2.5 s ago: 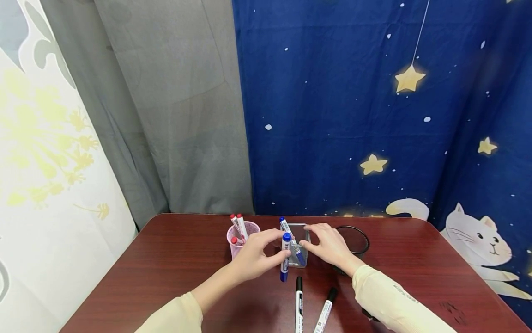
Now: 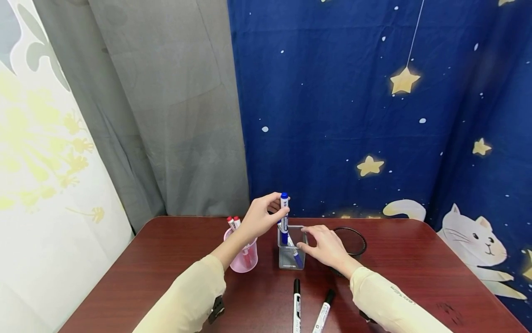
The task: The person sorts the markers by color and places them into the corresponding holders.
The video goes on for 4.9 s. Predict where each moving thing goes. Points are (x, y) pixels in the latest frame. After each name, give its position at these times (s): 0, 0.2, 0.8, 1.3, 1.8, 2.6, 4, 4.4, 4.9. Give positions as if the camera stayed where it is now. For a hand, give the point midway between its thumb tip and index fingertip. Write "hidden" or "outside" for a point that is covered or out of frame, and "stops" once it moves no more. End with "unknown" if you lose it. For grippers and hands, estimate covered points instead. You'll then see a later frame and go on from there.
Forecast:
white marker with blue cap: (284, 218) (286, 216) (287, 218) (283, 240) stops
left hand: (284, 207) (284, 206) (286, 208) (281, 206) (278, 227) (286, 310) outside stops
right hand: (295, 238) (295, 238) (295, 239) (296, 238) (296, 238) (296, 238) (350, 243) stops

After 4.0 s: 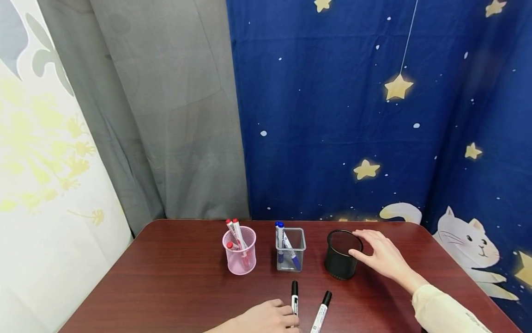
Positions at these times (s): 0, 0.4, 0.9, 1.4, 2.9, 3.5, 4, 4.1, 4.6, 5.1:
white marker with black cap: (295, 304) (295, 304) (295, 303) (292, 301) (304, 304) (306, 297) (307, 288) (308, 286) (310, 278) (313, 268)
left hand: outside outside outside outside (304, 308) (306, 293) (308, 284) (308, 282) (310, 272) (313, 261)

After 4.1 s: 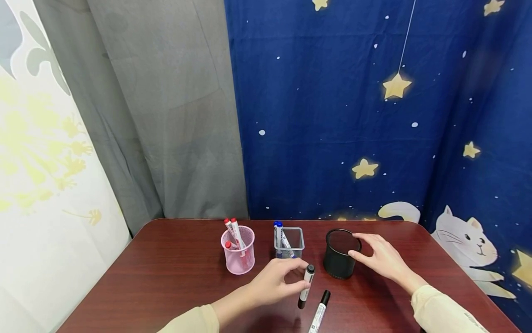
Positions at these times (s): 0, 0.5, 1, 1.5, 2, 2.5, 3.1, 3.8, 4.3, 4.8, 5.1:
white marker with black cap: (306, 286) (309, 277) (311, 267) (315, 260) (320, 252) (324, 248) (330, 241) (332, 230) (335, 224) (339, 220) (341, 220)
left hand: (307, 282) (308, 272) (312, 261) (314, 252) (320, 244) (324, 239) (329, 231) (332, 220) (335, 214) (340, 209) (343, 209)

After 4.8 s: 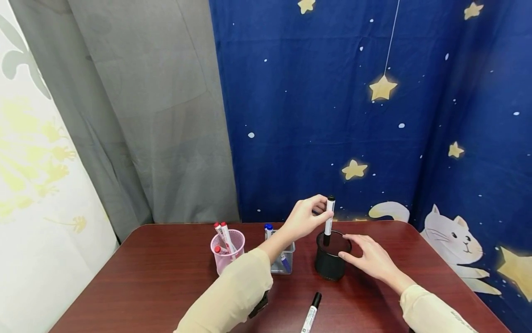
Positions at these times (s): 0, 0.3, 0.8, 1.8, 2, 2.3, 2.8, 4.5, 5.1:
white marker with black cap: (328, 221) (331, 221) (332, 225) (335, 245) stops
left hand: (329, 210) (331, 210) (332, 215) (315, 260) (310, 280) (307, 307) (303, 330) outside outside

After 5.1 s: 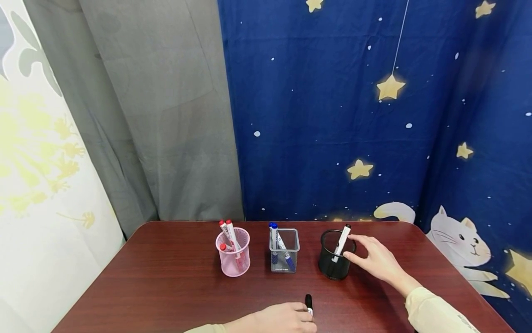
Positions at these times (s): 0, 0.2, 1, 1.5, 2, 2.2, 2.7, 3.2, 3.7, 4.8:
white marker with black cap: (310, 312) (309, 311) (308, 304) (320, 329) (318, 322) (316, 316) (314, 306) (316, 298) (317, 290) (319, 269)
left hand: outside outside outside (317, 331) (316, 324) (315, 319) (314, 309) (316, 301) (317, 290) (319, 267)

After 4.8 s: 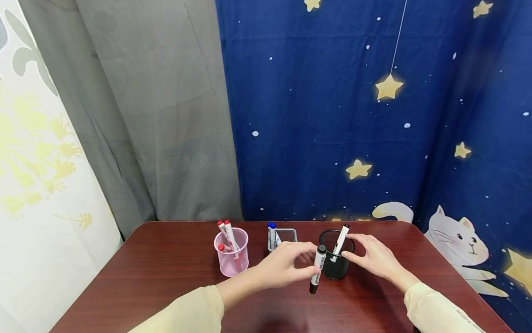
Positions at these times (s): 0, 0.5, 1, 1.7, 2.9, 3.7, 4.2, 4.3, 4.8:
white marker with black cap: (318, 269) (320, 260) (323, 248) (325, 236) (332, 225) (334, 221) (333, 223) (333, 225) (342, 253)
left hand: (317, 267) (319, 256) (322, 244) (324, 232) (333, 218) stops

